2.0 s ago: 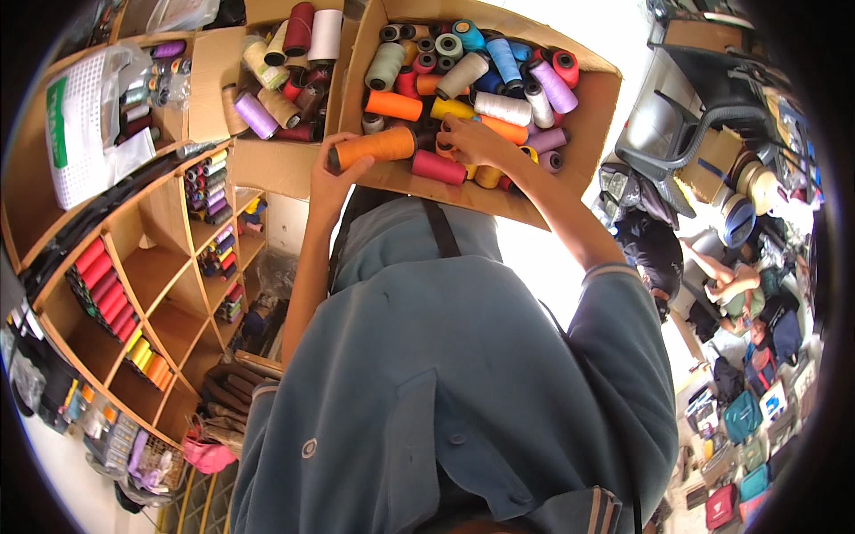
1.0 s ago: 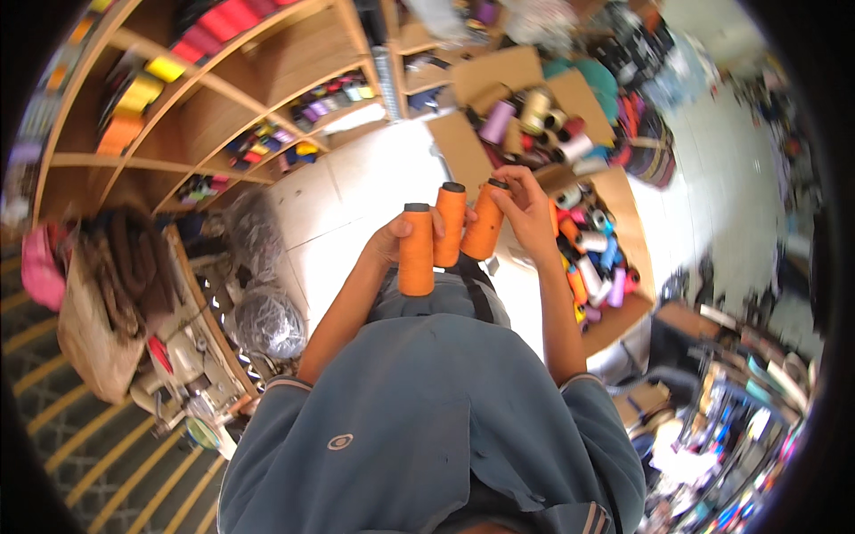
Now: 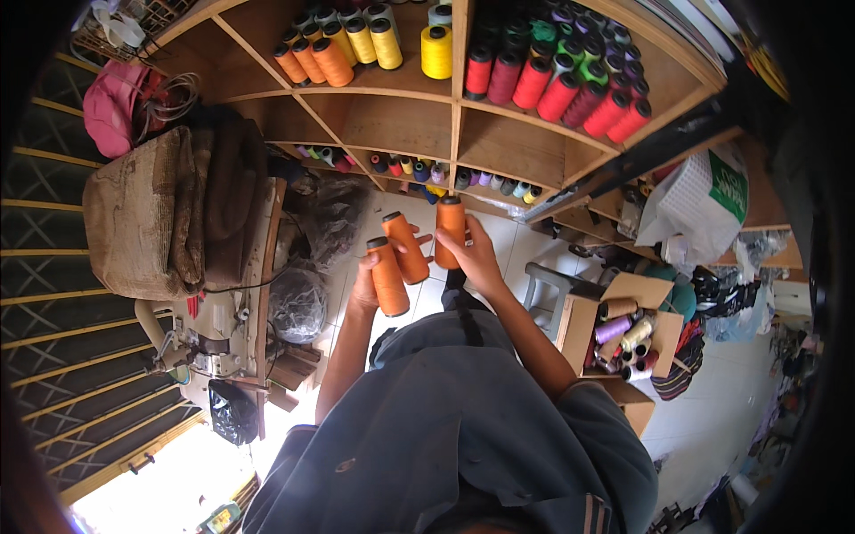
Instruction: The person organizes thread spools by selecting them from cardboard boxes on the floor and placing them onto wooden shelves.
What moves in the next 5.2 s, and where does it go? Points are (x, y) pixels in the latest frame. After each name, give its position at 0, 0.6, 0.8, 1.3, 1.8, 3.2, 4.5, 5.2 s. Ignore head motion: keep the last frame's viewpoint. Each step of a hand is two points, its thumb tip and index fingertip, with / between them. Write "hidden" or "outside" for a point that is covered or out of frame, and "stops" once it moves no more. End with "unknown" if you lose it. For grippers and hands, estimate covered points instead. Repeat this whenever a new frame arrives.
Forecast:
orange thread spool: (450, 232) (367, 63) stops
orange thread spool: (406, 248) (359, 171) (341, 158) (329, 130) (350, 116) (391, 59) stops
orange thread spool: (387, 276) (350, 203) (331, 189) (316, 157) (327, 137) (325, 145) (432, 69) (433, 67)
left hand: (374, 255)/(405, 248) (334, 183)/(364, 178) (320, 170)/(351, 167) (311, 139)/(348, 141) (322, 116)/(360, 117) (327, 128)/(357, 128) (336, 144)/(355, 136) (346, 149)/(364, 146)
right hand: (437, 232)/(446, 222) (360, 79)/(381, 62) (360, 79)/(383, 61) (380, 98)/(392, 91) (351, 139)/(370, 123) (398, 91)/(416, 76) (420, 84)/(443, 71) (421, 85)/(442, 78)

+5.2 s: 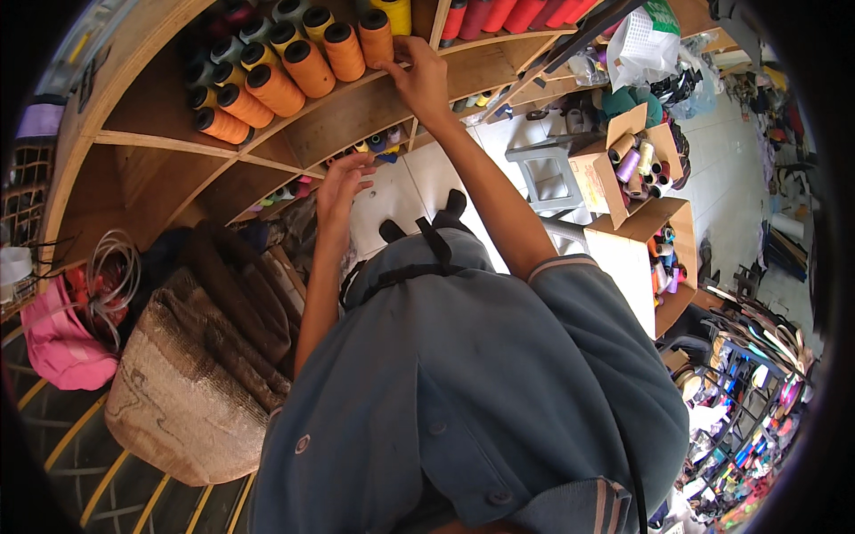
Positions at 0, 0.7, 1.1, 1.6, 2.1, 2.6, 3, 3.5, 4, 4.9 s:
left hand: (354, 173)/(365, 158) (360, 172)/(371, 163) (367, 175)/(377, 165) (363, 176)/(375, 165) (362, 176)/(374, 167) outside outside outside (376, 10)/outside outside

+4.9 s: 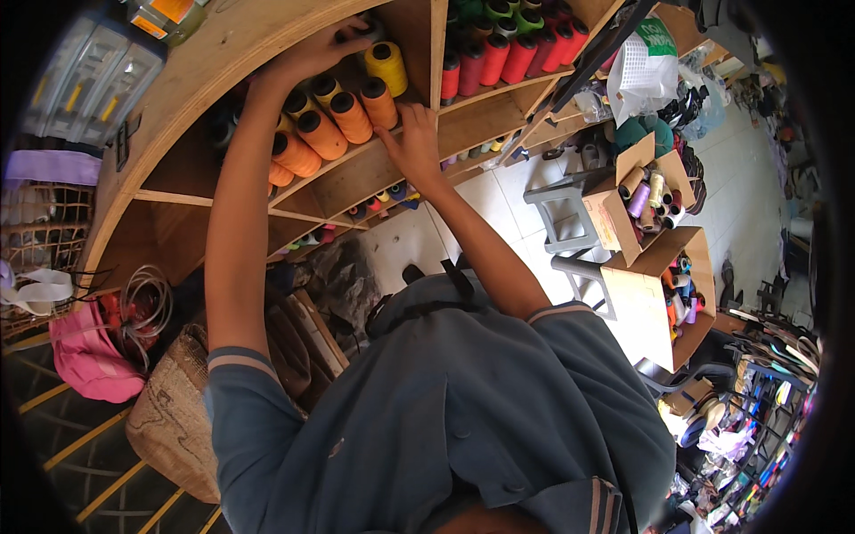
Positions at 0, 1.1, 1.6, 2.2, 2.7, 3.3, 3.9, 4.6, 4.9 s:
left hand: (370, 49)/(367, 28) (491, 183)/(494, 172) (650, 258)/(651, 275) (662, 311)/(659, 313) (639, 302)/(639, 298) (643, 276)/(646, 260) (638, 291)/(637, 289) (641, 271)/(644, 263) (641, 266)/(646, 252)
right hand: (378, 128)/(395, 106) (507, 192)/(514, 164) (622, 305)/(645, 287) (637, 353)/(635, 352) (657, 354)/(655, 351) (638, 338)/(631, 339) (633, 343)/(628, 339) (664, 343)/(669, 343) (671, 338)/(671, 334)

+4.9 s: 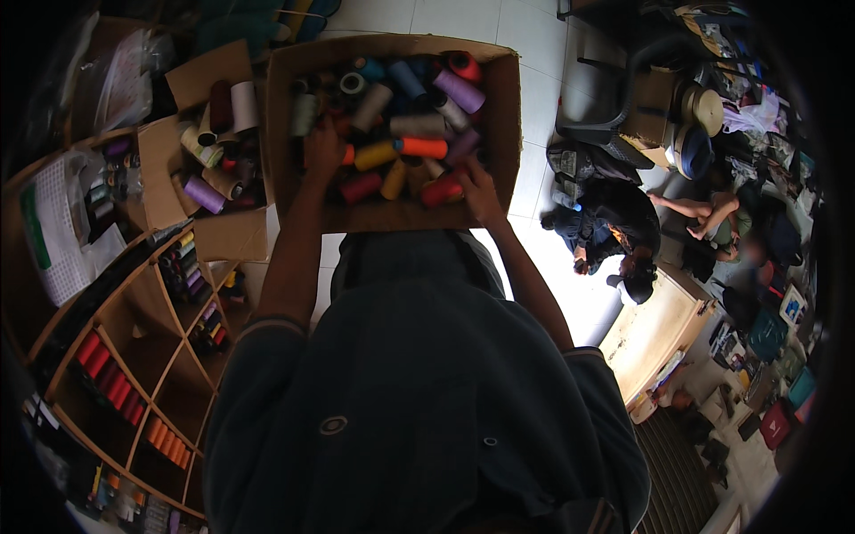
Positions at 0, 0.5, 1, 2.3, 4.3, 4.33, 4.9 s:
red thread spool: (442, 190) (455, 196) (434, 161) (378, 182) stops
yellow thread spool with label: hidden hidden hidden hidden (322, 113) (321, 112) (341, 137)
left hand: (340, 140)/(327, 117) (337, 142)/(328, 135) (368, 147)/(345, 143) (381, 158)/(367, 141) (341, 131)/(314, 122) (341, 132)/(314, 122) (357, 160)/(329, 140)
right hand: (457, 175)/(458, 162) (447, 158)/(446, 156) (413, 128)/(410, 114) (381, 136)/(373, 136) (395, 158)/(394, 154) (396, 156)/(396, 153) (354, 104)/(344, 94)

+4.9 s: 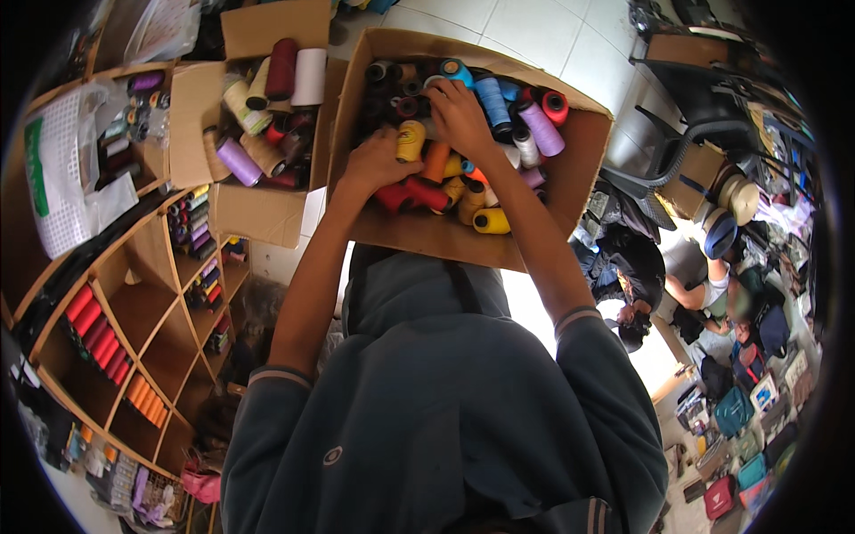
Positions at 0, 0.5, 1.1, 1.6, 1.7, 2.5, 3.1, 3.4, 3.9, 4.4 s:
mustard thread spool: (457, 106) (457, 106) (457, 106) (454, 113) (470, 106) (308, 228) (257, 341) (210, 349) (126, 421) (116, 400)
yellow thread spool with label: (410, 140) (414, 162) stops
left hand: (419, 168)/(392, 135) (405, 126)/(396, 117) (422, 132)/(427, 109) (397, 164)/(387, 140) (392, 172)/(379, 145) (275, 237)/(287, 206) (236, 344)/(245, 329) (202, 358)/(204, 351) (127, 428)/(128, 432) (115, 401)/(114, 403)
right hand: (434, 108)/(426, 94) (433, 108)/(426, 88) (467, 126)/(461, 100) (471, 119)/(478, 106) (499, 110)/(508, 99) (279, 207)/(275, 192) (253, 336)/(253, 322) (225, 361)/(213, 348) (155, 391)/(143, 386) (140, 393)/(128, 396)

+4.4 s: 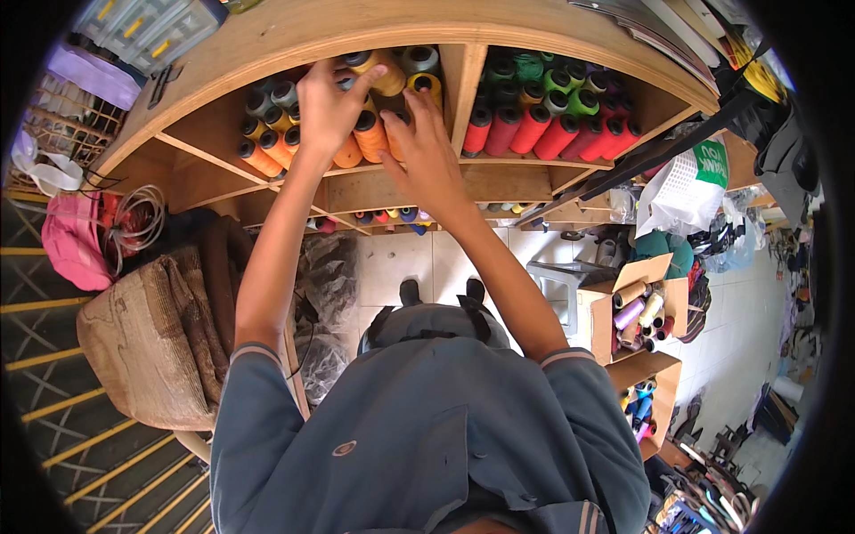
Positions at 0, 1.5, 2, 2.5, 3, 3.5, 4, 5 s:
mustard thread spool: (377, 72) (388, 88) (394, 100) hidden hidden hidden hidden hidden
left hand: (381, 67)/(355, 55) (400, 89)/(397, 72) (449, 211)/(454, 169) (587, 292)/(583, 284) (617, 382)/(602, 372) (597, 387)/(595, 386) (590, 367)/(601, 361) (616, 379)/(601, 372)
right hand: (386, 150)/(388, 114) (396, 154)/(422, 130) (443, 207)/(460, 176) (562, 379)/(578, 348) (597, 410)/(603, 396) (605, 431)/(601, 426) (606, 405)/(612, 398) (612, 413)/(620, 409)

